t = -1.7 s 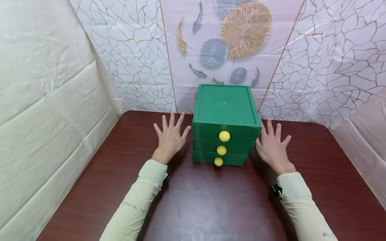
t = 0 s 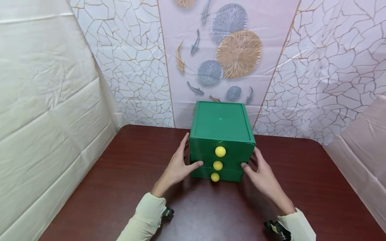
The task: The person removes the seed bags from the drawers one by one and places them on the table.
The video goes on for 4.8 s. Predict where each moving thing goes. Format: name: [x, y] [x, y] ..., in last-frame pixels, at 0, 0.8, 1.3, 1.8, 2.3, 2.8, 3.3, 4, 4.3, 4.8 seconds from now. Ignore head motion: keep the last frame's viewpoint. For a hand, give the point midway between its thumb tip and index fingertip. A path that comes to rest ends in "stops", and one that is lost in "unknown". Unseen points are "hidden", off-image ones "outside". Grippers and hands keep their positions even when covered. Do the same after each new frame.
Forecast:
left hand: [199, 146] [199, 139] [199, 140] [198, 141] [190, 134] [194, 116] [198, 115] [198, 116] unknown
right hand: [249, 151] [247, 145] [247, 146] [246, 147] [246, 150] [246, 151] [246, 152] [255, 157] [240, 159] [218, 156]

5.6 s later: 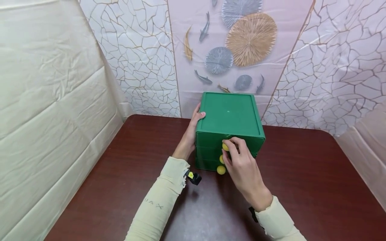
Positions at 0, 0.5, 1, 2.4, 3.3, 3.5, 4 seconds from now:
green plastic drawer with yellow knob: [229, 141] [229, 144] [231, 147] [233, 158] [233, 161] stops
right hand: [227, 147] [228, 152] [229, 160] [229, 177] [229, 185] [229, 185] [235, 183]

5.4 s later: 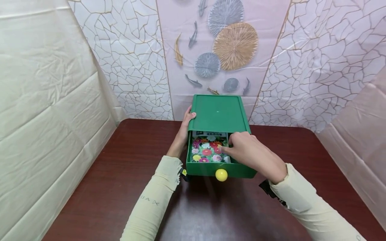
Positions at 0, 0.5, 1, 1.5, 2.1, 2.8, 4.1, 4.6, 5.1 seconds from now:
seed packet with colorful flowers: [210, 148] [209, 148] [210, 148] [209, 145] [211, 145] [216, 144] [262, 146] [288, 137] [291, 142]
right hand: [232, 152] [227, 155] [232, 153] [224, 145] [224, 140] [226, 142] [268, 156] [301, 148] [304, 149]

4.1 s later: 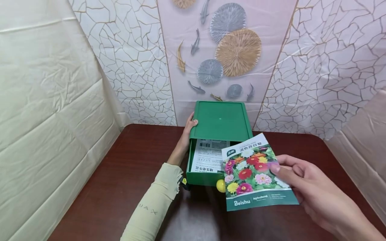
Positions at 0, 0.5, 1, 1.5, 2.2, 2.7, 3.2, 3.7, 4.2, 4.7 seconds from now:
seed packet with colorful flowers: [256, 171] [286, 162] [291, 163] [276, 168] [267, 176] [267, 194] stops
right hand: [271, 168] [306, 159] [310, 159] [285, 163] [281, 171] [297, 167] [291, 205] unknown

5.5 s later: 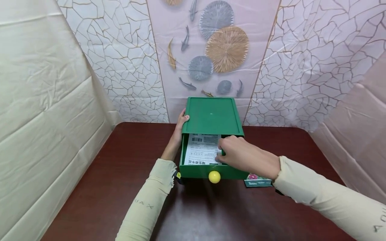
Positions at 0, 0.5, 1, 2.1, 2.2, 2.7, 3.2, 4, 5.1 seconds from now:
white seed packet with printed text: [204, 149] [203, 149] [203, 148] [202, 148] [201, 148] [201, 148] [202, 148] [208, 148] [234, 166]
right hand: [222, 158] [219, 162] [218, 160] [221, 141] [219, 140] [211, 147] [212, 144] [223, 146] [250, 168]

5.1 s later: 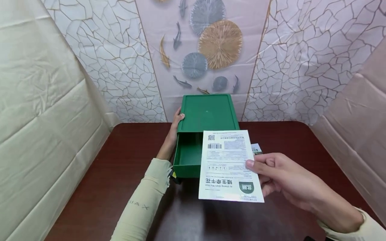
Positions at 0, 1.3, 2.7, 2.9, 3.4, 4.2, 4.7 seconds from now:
white seed packet with printed text: [229, 164] [268, 139] [257, 159] [255, 161] stops
right hand: [245, 165] [279, 142] [272, 159] [269, 160] [269, 160] [270, 157] [265, 154]

